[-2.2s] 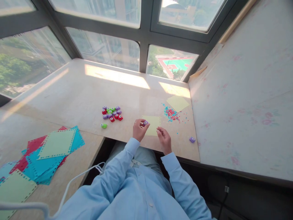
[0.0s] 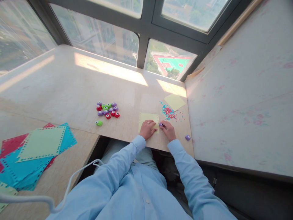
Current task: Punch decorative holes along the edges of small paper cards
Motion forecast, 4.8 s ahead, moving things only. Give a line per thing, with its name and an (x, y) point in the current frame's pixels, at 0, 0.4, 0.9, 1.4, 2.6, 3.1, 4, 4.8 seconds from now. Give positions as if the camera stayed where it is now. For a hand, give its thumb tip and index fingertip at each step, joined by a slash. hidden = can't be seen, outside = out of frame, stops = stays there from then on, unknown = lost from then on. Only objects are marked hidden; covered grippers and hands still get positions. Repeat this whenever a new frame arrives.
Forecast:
purple craft punch: (161, 125) (161, 125) (161, 126) (159, 125) (159, 126) (159, 126) (159, 126) (172, 128)
right hand: (161, 126)/(159, 122) (161, 126)/(159, 122) (160, 128)/(159, 124) (158, 127)/(157, 123) (160, 127)/(159, 125) (159, 123)/(163, 125) (159, 124)/(160, 122) (174, 127)/(174, 128)

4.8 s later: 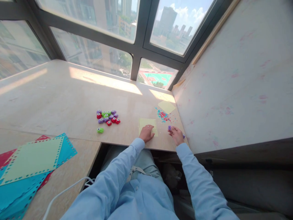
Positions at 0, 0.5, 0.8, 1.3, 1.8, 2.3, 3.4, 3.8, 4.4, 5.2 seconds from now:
purple craft punch: (170, 128) (169, 132) (176, 132) stops
red craft punch: (109, 123) (109, 123) (109, 123) (109, 123) (109, 124) (120, 128) (135, 130) stops
left hand: (153, 134)/(155, 129) (152, 137)/(154, 133) (147, 138)/(149, 137) (143, 135)/(145, 133) (113, 127)/(111, 121) (122, 130)/(122, 125) (138, 132)/(136, 128) stops
right hand: (172, 127)/(170, 128) (169, 130)/(169, 130) (175, 132)/(175, 130) (161, 134)/(160, 133) (161, 134)/(160, 134) (161, 134)/(160, 134) (159, 135)/(157, 133) (158, 136)/(156, 133) (154, 136)/(153, 132) (150, 136)/(152, 128)

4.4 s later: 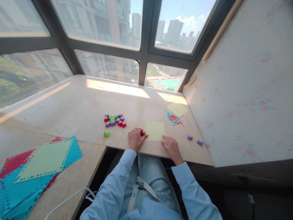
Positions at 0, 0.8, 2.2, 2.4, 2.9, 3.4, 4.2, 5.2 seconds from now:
red craft punch: (142, 133) (143, 133) (142, 134) (140, 134) (118, 129) stops
purple craft punch: (113, 123) (113, 123) (113, 123) (113, 123) (113, 123) (113, 123) (113, 123) (129, 127)
left hand: (147, 135)/(143, 132) (147, 135)/(143, 132) (146, 135)/(143, 132) (143, 136)/(141, 133) (119, 131)/(120, 125) (108, 124)/(109, 123) (109, 124)/(110, 122) (129, 129)/(129, 124)

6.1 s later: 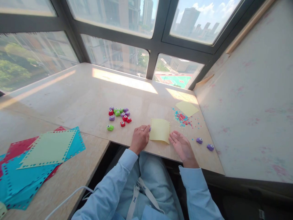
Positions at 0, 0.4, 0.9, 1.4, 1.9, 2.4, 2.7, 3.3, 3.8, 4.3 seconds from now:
left hand: (148, 133)/(151, 126) (148, 133)/(151, 126) (147, 133)/(151, 126) (147, 133)/(150, 123) (146, 132)/(153, 128) (146, 129)/(149, 125) (146, 129)/(148, 125) (152, 128)/(147, 121) (146, 129)/(146, 120) (144, 129)/(149, 127)
right hand: (174, 134)/(175, 132) (170, 131)/(168, 131) (170, 131)/(168, 134) (172, 134)/(170, 136) (173, 135)/(171, 136) (172, 135)/(170, 137) (172, 135)/(170, 136) (173, 135)/(171, 136) (174, 135)/(172, 136) (171, 134)/(169, 136)

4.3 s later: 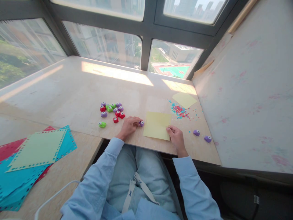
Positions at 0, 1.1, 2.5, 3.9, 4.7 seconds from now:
left hand: (138, 124)/(143, 121) (143, 126)/(144, 121) (144, 125)/(145, 122) (143, 125)/(144, 121) (146, 120)/(143, 119)
right hand: (166, 128)/(165, 129) (167, 127)/(168, 124) (156, 131)/(153, 126) (156, 131)/(153, 124) (163, 126)/(162, 121)

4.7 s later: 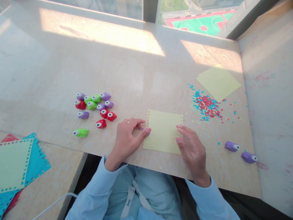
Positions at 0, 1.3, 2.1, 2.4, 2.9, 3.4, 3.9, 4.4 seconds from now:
purple craft punch: (146, 130) (148, 129) (146, 131) (144, 128) (140, 132) (135, 133) (196, 164) (200, 147)
left hand: (149, 128)/(146, 123) (149, 126)/(143, 127) (149, 126)/(144, 127) (143, 124)/(145, 126) (139, 125)/(140, 130) (142, 135)/(136, 131) (190, 166)/(193, 164) (177, 147)/(176, 137)
right hand: (179, 139)/(177, 131) (187, 136)/(184, 130) (179, 140)/(173, 136) (179, 140)/(173, 136) (180, 140)/(173, 136) (194, 153)/(188, 145) (196, 175)/(190, 158) (202, 150)/(197, 141)

